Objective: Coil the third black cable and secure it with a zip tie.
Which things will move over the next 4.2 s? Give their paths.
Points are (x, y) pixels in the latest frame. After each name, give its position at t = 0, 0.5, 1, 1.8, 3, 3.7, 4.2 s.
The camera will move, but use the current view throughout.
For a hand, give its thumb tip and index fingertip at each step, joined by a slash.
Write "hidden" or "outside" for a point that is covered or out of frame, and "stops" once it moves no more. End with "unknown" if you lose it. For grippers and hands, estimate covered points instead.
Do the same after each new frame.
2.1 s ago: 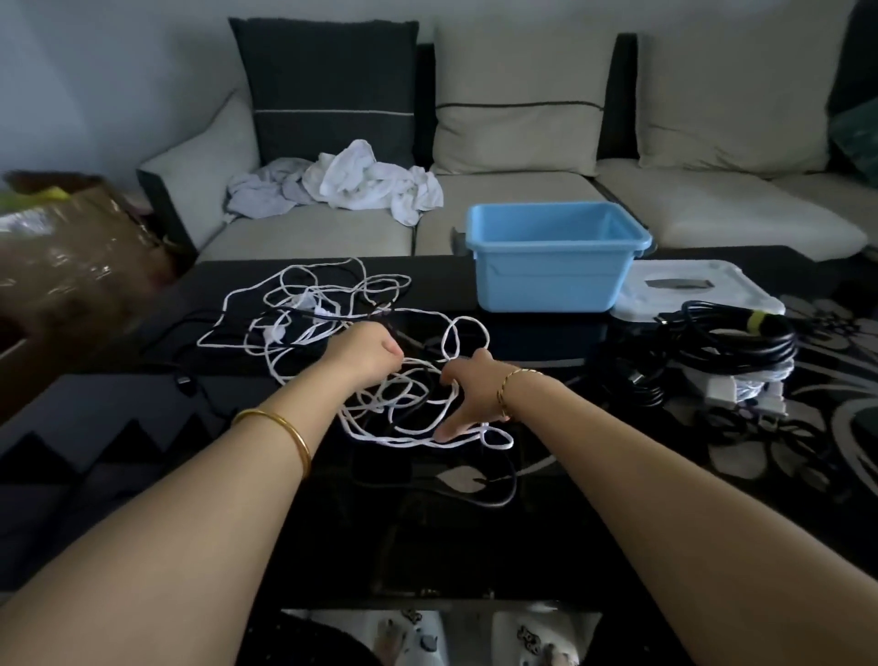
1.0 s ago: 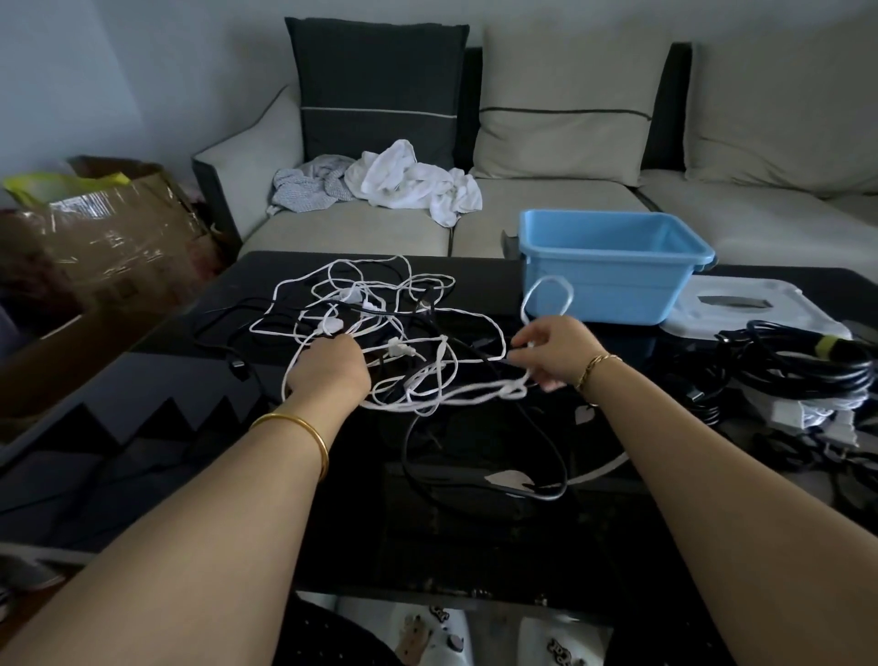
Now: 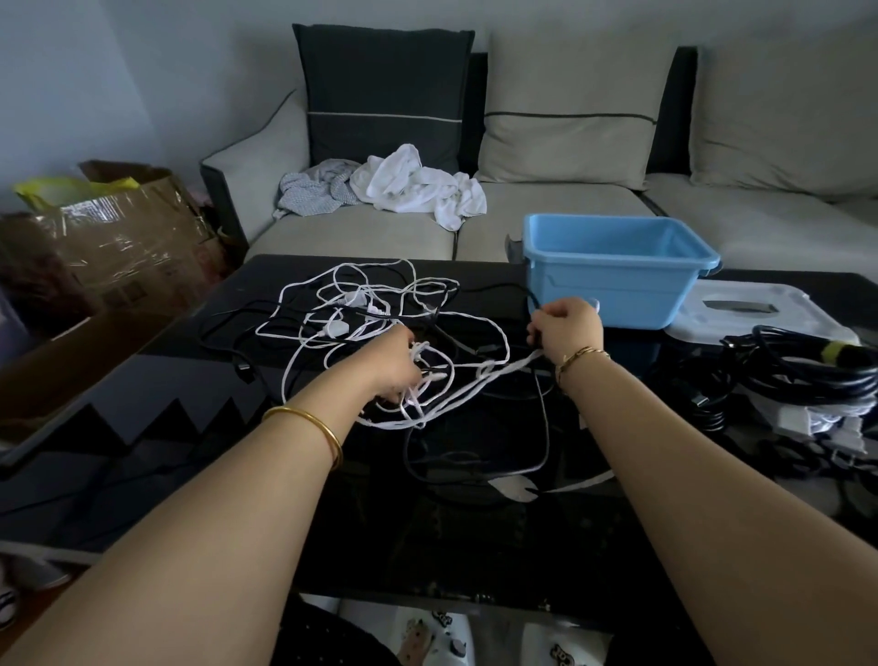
long black cable: (514, 371) (525, 366) (532, 354) (520, 382) (544, 284) (482, 293) (466, 298)
white power cord with two-prong plug: (418, 378) (400, 383) (407, 387) (378, 375) (375, 376) (367, 370) (374, 373)
left hand: (410, 376)/(413, 337) (354, 343)/(357, 313) (521, 450)/(516, 425) (357, 328)/(345, 320) (340, 328)/(323, 324) (333, 348)/(343, 311) (328, 303)/(318, 276)
right hand: (541, 319)/(536, 325) (559, 319)/(555, 314) (558, 310)/(558, 305) (554, 333)/(551, 331) (595, 226)/(580, 201) (529, 252)/(526, 242) (544, 244)/(536, 236)

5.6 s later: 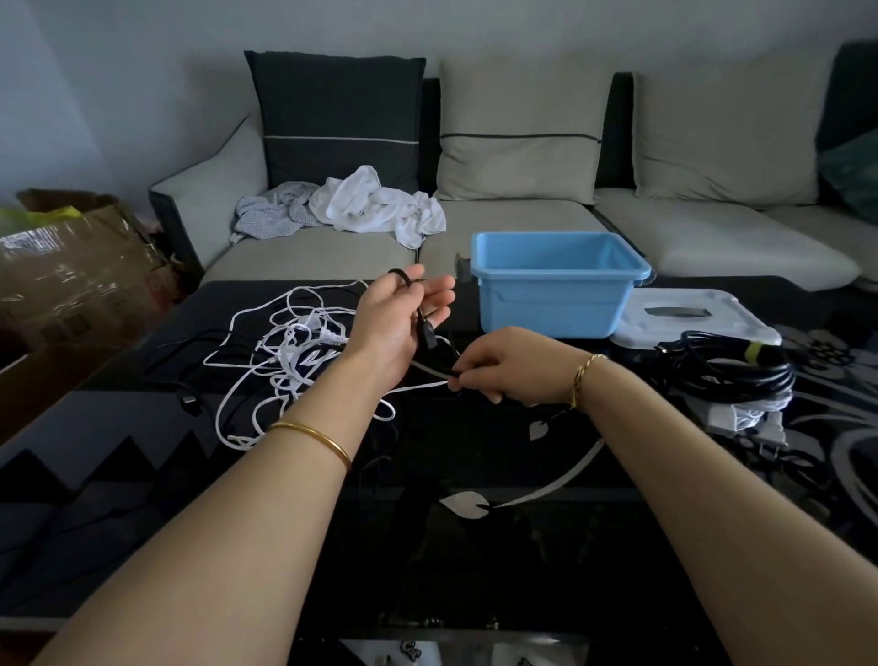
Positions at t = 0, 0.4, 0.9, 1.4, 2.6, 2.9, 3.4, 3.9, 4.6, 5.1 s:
long black cable: (428, 330) (461, 340) (483, 312) (449, 280) (487, 306) (461, 291) (443, 305) (484, 339) (483, 283) (436, 288)
left hand: (415, 290)/(425, 269) (444, 305)/(457, 283) (490, 275)/(534, 300) (450, 237)/(465, 238) (493, 277)/(541, 321) (458, 245)/(512, 259) (442, 260)/(452, 274) (501, 307)/(518, 337) (479, 237)/(520, 237) (422, 242)/(453, 250)
right hand: (454, 375)/(450, 386) (498, 345)/(484, 344) (530, 260)/(515, 260) (471, 345)/(454, 365) (547, 270)/(530, 266) (499, 318)/(478, 305) (468, 379)/(496, 405) (522, 277)/(520, 277) (512, 307)/(502, 331) (465, 358)/(468, 363)

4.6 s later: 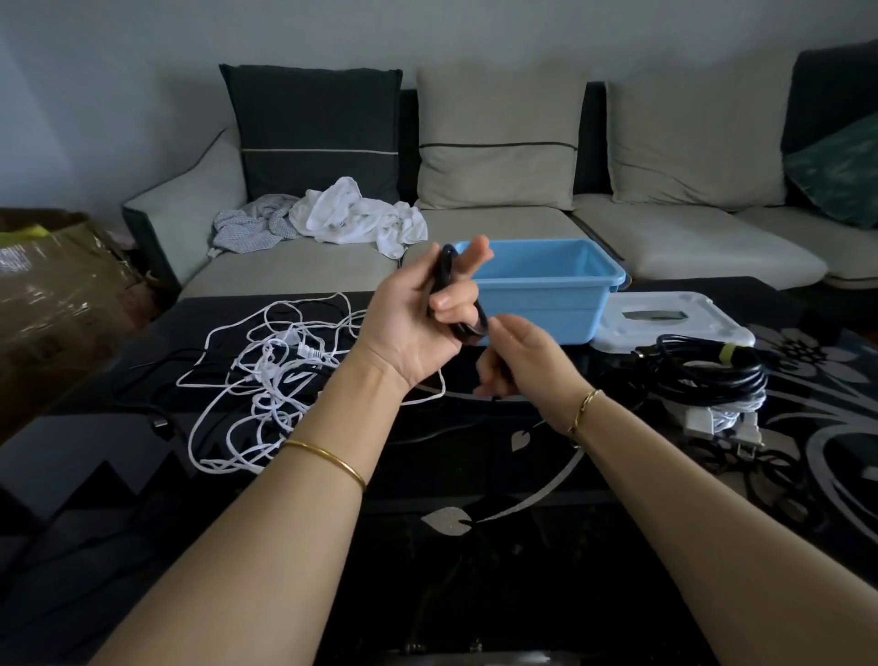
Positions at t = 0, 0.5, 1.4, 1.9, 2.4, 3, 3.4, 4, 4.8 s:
long black cable: (456, 295) (408, 301) (446, 323) (406, 292) (392, 299) (462, 330) (439, 293) (359, 282) (455, 344)
left hand: (449, 249)/(491, 248) (393, 256)/(425, 262) (461, 280)/(499, 333) (397, 234)/(443, 249) (397, 256)/(415, 273) (489, 288)/(517, 336) (417, 231)/(473, 247) (387, 257)/(394, 288) (488, 310)/(496, 345)
right hand: (486, 318)/(477, 342) (440, 372)/(444, 376) (489, 280)/(486, 277) (427, 371)/(414, 347) (443, 340)/(439, 349) (519, 296)/(493, 288) (416, 377)/(434, 387) (453, 400)/(433, 405) (509, 265)/(501, 295)

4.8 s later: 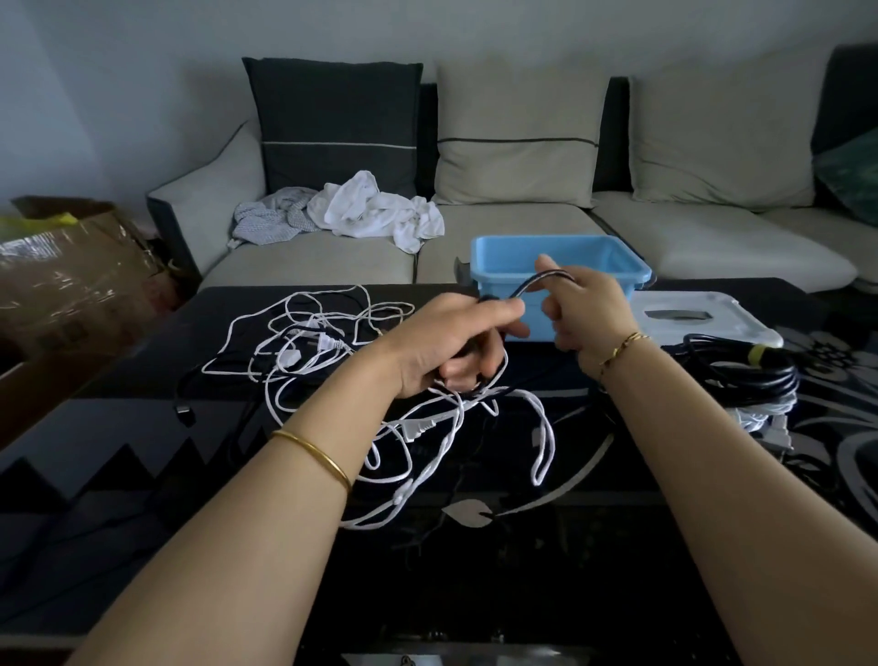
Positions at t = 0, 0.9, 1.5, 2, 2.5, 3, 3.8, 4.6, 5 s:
long black cable: (480, 336) (486, 300) (464, 279) (415, 253) (397, 255) (452, 296) (445, 265) (421, 284) (464, 350)
left hand: (517, 302)/(523, 338) (467, 245)/(502, 273) (441, 215)/(499, 237) (391, 197)/(433, 203) (416, 234)/(429, 249) (476, 285)/(463, 316) (414, 207)/(460, 218) (462, 281)/(437, 300) (518, 309)/(517, 349)
right hand: (537, 259)/(528, 289) (493, 291)/(487, 313) (503, 305)/(475, 333) (480, 385)/(443, 343) (458, 326)/(434, 321) (513, 282)/(522, 273) (472, 354)/(462, 351) (515, 290)/(492, 284) (523, 285)/(541, 299)

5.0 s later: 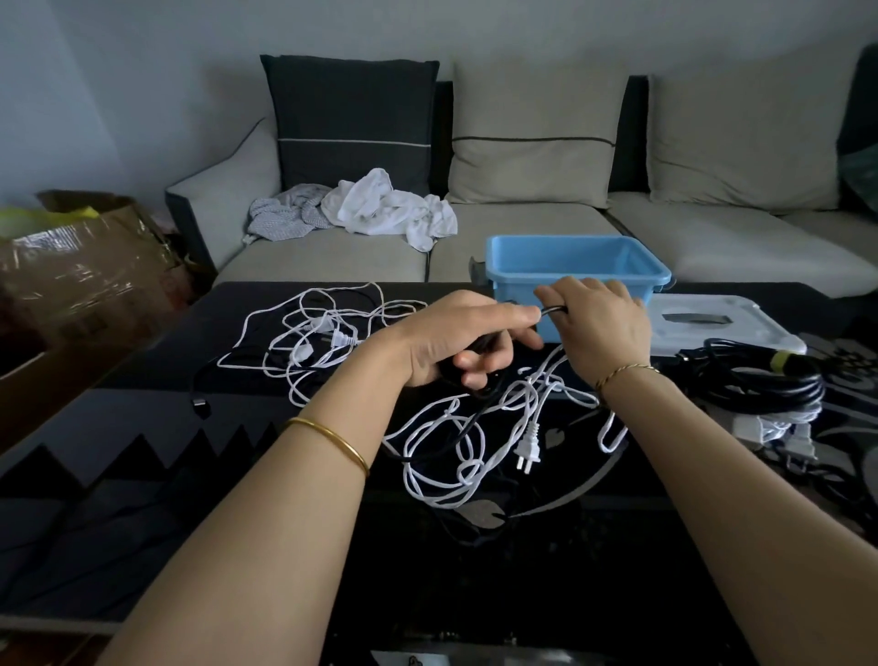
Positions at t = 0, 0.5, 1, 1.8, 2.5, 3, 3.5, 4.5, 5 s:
long black cable: (480, 350) (519, 332) (444, 258) (453, 226) (412, 241) (455, 284) (520, 323) (452, 291) (496, 332)
white power cord with two-prong plug: (494, 426) (494, 426) (475, 390) (480, 395) (492, 423) stops
left hand: (537, 310)/(534, 350) (535, 262)/(579, 316) (429, 211)/(456, 207) (440, 167)/(478, 171) (443, 216)/(442, 245) (499, 286)/(466, 301) (540, 275)/(575, 309) (490, 313)/(472, 307) (515, 286)/(535, 314)
right hand: (541, 286)/(558, 300) (544, 314)/(548, 309) (515, 338)/(500, 351) (485, 337)/(475, 350) (479, 355)/(454, 344) (545, 276)/(543, 273) (545, 282)/(538, 296) (522, 318)/(519, 299) (540, 269)/(531, 279)

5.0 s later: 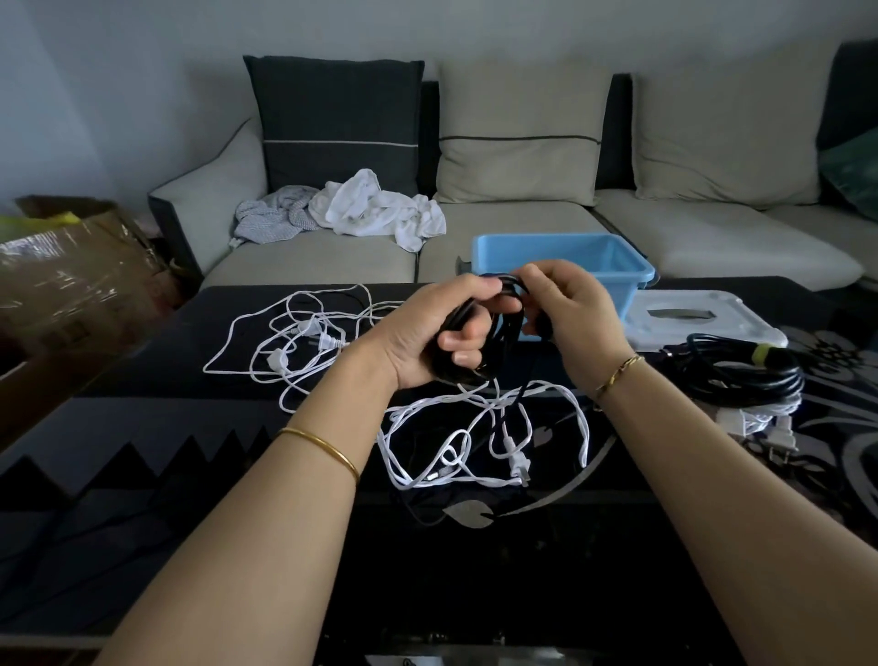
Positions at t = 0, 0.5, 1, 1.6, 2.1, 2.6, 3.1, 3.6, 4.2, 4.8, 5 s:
long black cable: (480, 332) (467, 307) (402, 266) (448, 295) (527, 368) (714, 406) (803, 403) (730, 367) (729, 376) (718, 378) (715, 378)
black cable tie: hidden hidden hidden hidden hidden hidden (865, 485) (799, 470) (814, 471) (805, 486) (791, 483)
left hand: (498, 286)/(518, 313) (461, 254)/(480, 271) (403, 215)/(412, 234) (477, 299)/(458, 312) (566, 344)/(554, 355) (748, 363)/(756, 393) (815, 340)/(807, 370) (727, 312)/(716, 340) (740, 326)/(724, 350) (727, 325)/(713, 354) (727, 327)/(712, 354)
right hand: (522, 268)/(513, 279) (510, 301)/(498, 272) (435, 357)/(436, 360) (491, 342)/(481, 338) (535, 286)/(541, 299) (746, 311)/(742, 350) outside/(868, 359) (780, 466)/(824, 483) (816, 470)/(851, 496) (829, 510)/(800, 492) (808, 492)/(788, 483)

